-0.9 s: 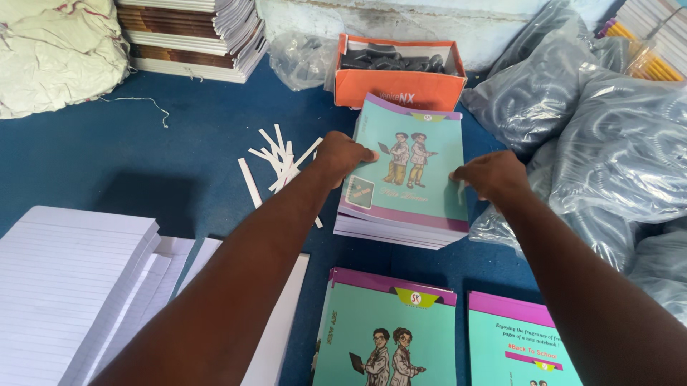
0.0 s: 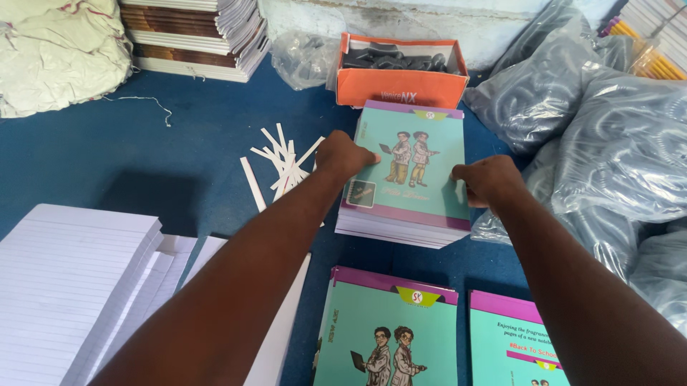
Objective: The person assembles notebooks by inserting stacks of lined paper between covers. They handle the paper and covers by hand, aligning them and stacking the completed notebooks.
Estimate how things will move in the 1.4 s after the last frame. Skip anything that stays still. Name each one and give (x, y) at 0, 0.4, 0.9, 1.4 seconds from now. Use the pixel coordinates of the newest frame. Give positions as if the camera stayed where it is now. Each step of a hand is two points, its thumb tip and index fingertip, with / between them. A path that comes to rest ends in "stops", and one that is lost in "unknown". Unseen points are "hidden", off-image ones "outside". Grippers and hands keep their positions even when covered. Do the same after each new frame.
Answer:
left hand: (377, 160)/(353, 152) (384, 140)/(368, 147) (385, 133)/(366, 145) (374, 239)/(359, 151)
right hand: (453, 173)/(460, 180) (453, 161)/(453, 175) (451, 163)/(455, 177) (415, 234)/(430, 178)

